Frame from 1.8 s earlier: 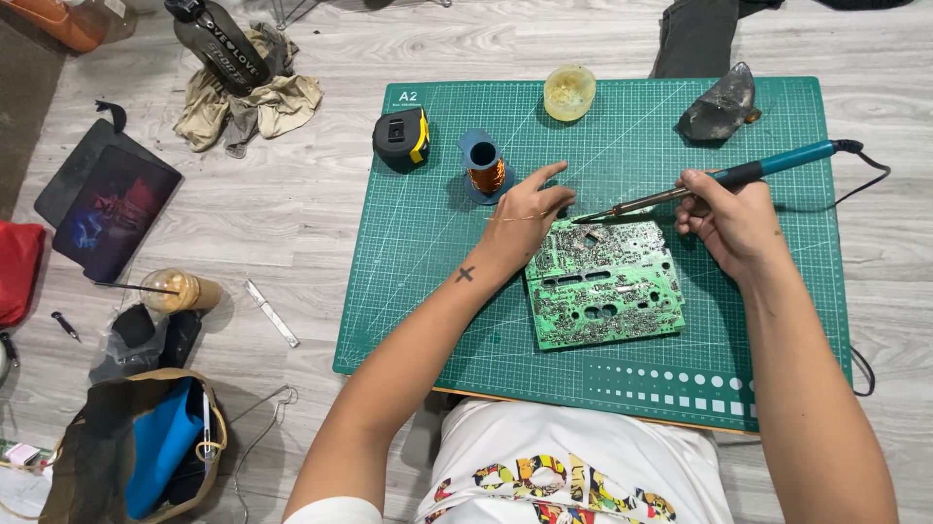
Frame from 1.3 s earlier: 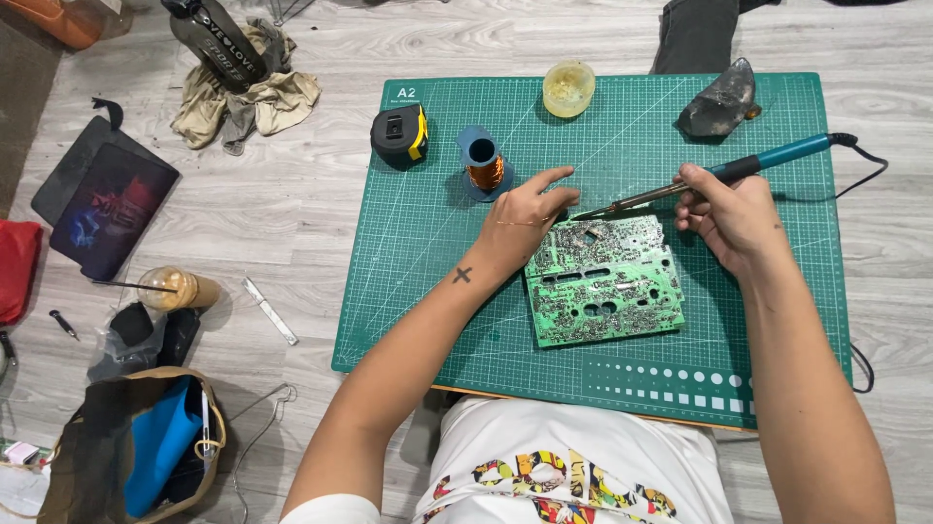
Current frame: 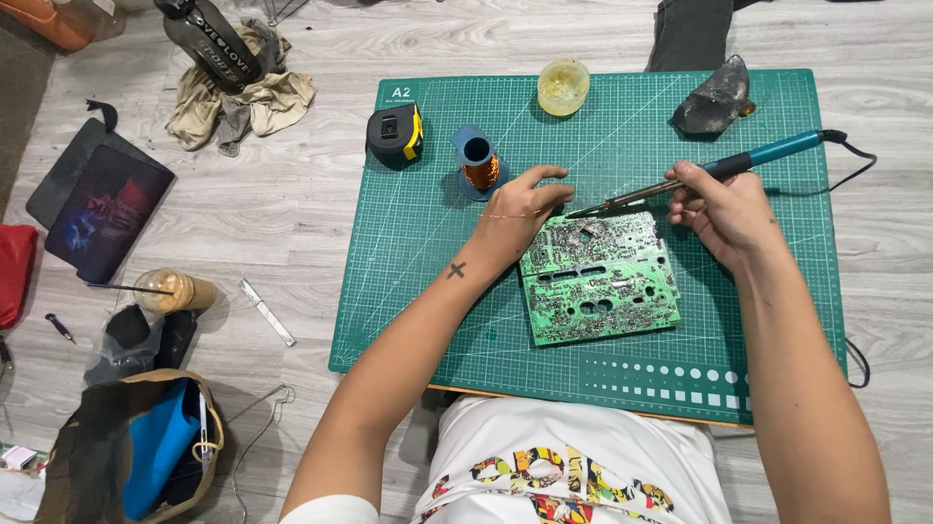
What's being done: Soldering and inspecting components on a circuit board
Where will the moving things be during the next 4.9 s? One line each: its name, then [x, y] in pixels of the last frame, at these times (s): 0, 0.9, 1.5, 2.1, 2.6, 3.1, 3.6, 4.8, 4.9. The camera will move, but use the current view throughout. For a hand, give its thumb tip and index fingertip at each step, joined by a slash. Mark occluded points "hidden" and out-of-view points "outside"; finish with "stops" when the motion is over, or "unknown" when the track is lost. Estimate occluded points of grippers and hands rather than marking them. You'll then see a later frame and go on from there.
teal soldering iron: [714, 170] [725, 172] [790, 179] [790, 201] [770, 216] [766, 223] [762, 223] stops
green circuit board: [599, 278] [599, 278] [600, 272] [610, 308] stops
thin strand of solder wire: [513, 217] [515, 217] [527, 218] [553, 244] [538, 234] stops
left hand: [563, 199]/[570, 190] [563, 197]/[564, 189] [577, 204]/[583, 190] [603, 239]/[618, 231] [598, 231]/[606, 224] [587, 233]/[606, 226] [593, 232]/[607, 220] [588, 231]/[605, 219] [584, 229]/[607, 220]
right hand: [679, 165]/[672, 175] [717, 151]/[689, 162] [811, 160]/[784, 160] [764, 193]/[768, 190] [743, 205]/[737, 207] [725, 219]/[722, 217] [719, 218]/[716, 216] stops

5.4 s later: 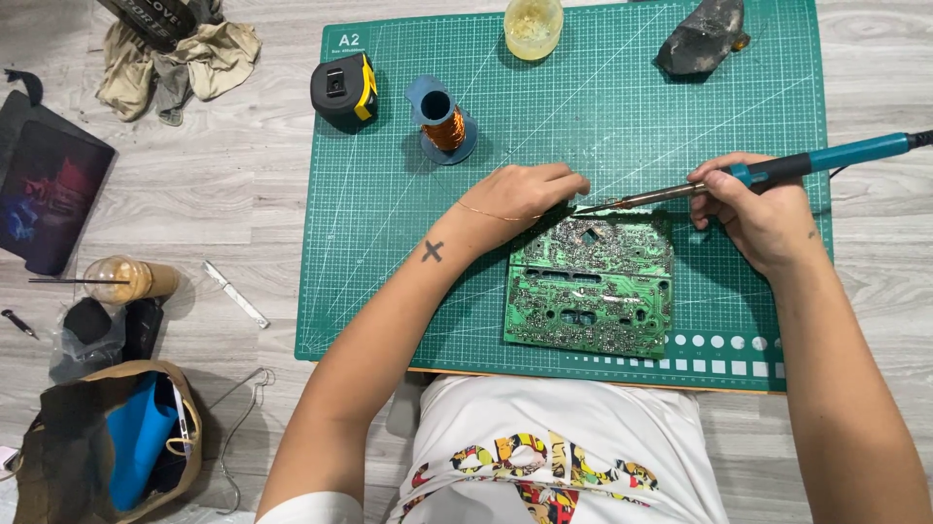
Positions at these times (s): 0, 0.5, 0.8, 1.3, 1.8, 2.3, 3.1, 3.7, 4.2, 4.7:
teal soldering iron: [752, 176] [749, 175] [749, 175] [740, 163] [756, 185] [727, 185] [747, 182] [729, 189] stops
left hand: [553, 197]/[582, 183] [557, 198]/[586, 184] [557, 198]/[586, 183] [560, 198]/[586, 184] [564, 201]/[582, 186] [566, 203]/[580, 191] [567, 194]/[559, 179] [573, 196]/[561, 184] [559, 194]/[575, 181] [560, 196]/[574, 186]
right hand: [706, 177]/[700, 173] [700, 178]/[693, 178] [698, 179]/[693, 176] [730, 163]/[741, 149] [766, 181]/[831, 162] [749, 199]/[763, 182] [730, 200]/[767, 167] [710, 208]/[732, 175] stops

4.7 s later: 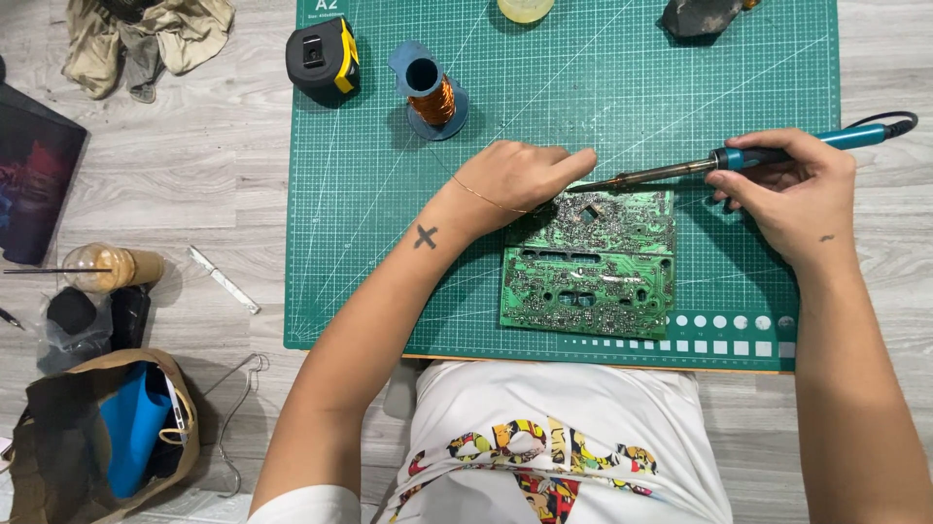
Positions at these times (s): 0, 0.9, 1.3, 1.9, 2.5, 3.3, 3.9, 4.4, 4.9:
teal soldering iron: [732, 159] [728, 159] [726, 158] [721, 160] [733, 157] [728, 158] [723, 159] [704, 165] [704, 168]
thin strand of solder wire: [499, 205] [503, 177] [503, 183] [504, 188] [503, 187] [474, 197] [483, 197] [486, 193] [487, 189]
left hand: [557, 172]/[571, 160] [569, 178]/[577, 150] [565, 174]/[569, 157] [569, 176]/[571, 163] [565, 175]/[565, 160] [545, 187]/[545, 171] [551, 181]/[547, 173] [551, 179]/[548, 172] [553, 178]/[556, 163]
right hand: [711, 178]/[732, 146] [710, 179]/[727, 146] [711, 178]/[727, 142] [704, 182]/[719, 144] [717, 175]/[731, 141] [713, 177]/[727, 143] [707, 178]/[724, 145] [683, 186]/[700, 151] [681, 190]/[701, 154]

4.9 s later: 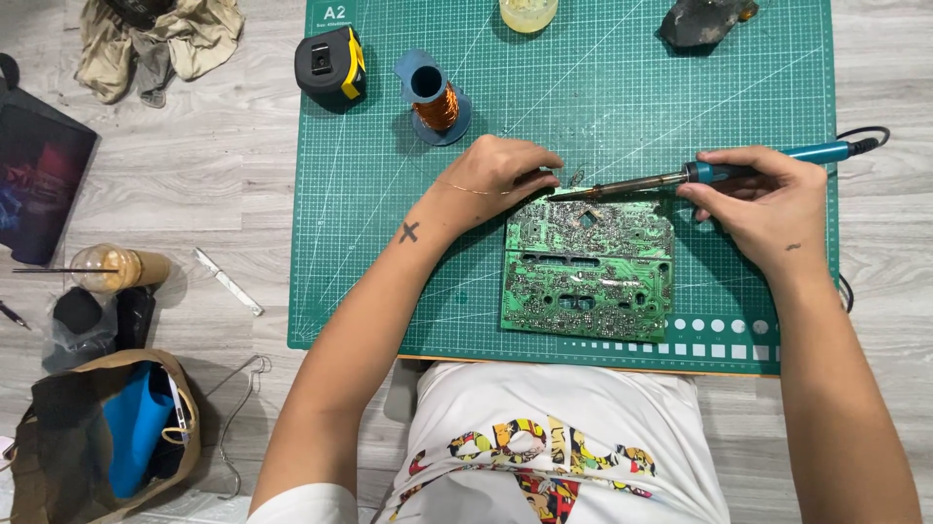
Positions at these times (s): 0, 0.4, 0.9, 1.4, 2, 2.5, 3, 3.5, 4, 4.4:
left hand: [555, 180]/[558, 165] [558, 181]/[555, 173] [554, 172]/[553, 169] [552, 166]/[545, 161] [534, 222]/[507, 224] [527, 182]/[520, 185] [543, 228]/[539, 240] [551, 266]/[545, 272] [550, 265]/[542, 279] [548, 239]/[530, 223]

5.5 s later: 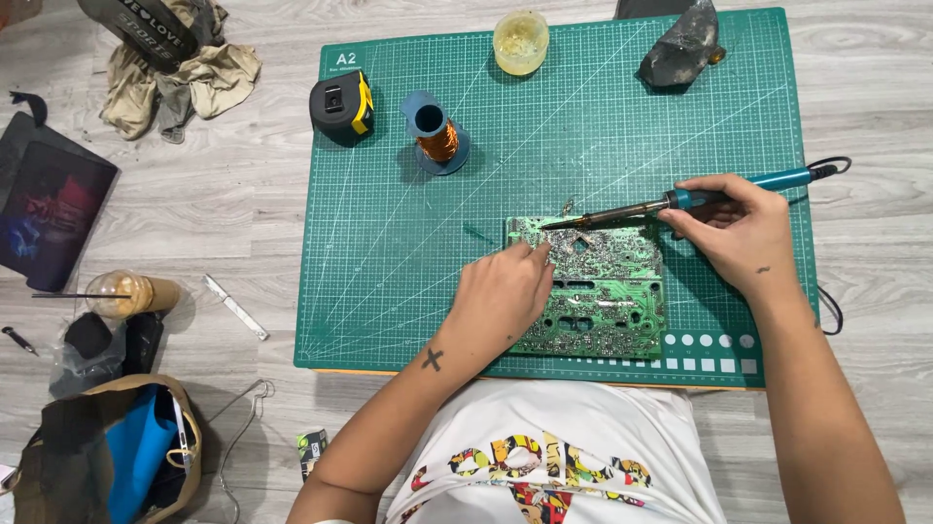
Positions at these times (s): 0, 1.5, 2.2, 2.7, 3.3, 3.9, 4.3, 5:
teal soldering iron: [684, 198] [684, 200] [688, 199] [689, 198] [689, 198] [689, 197] [691, 195] [749, 182]
left hand: [542, 267]/[541, 241] [535, 237]/[535, 228] [532, 241]/[533, 233] [531, 240]/[531, 232] [533, 246]/[533, 233] [535, 244]/[534, 232] [532, 246]/[530, 230] [556, 222]/[555, 201]
right hand: [662, 219]/[679, 186] [662, 218]/[679, 188] [670, 220]/[685, 186] [674, 218]/[687, 188] [672, 217]/[686, 186] [672, 217]/[687, 184] [678, 215]/[689, 184] [735, 200]/[751, 171]

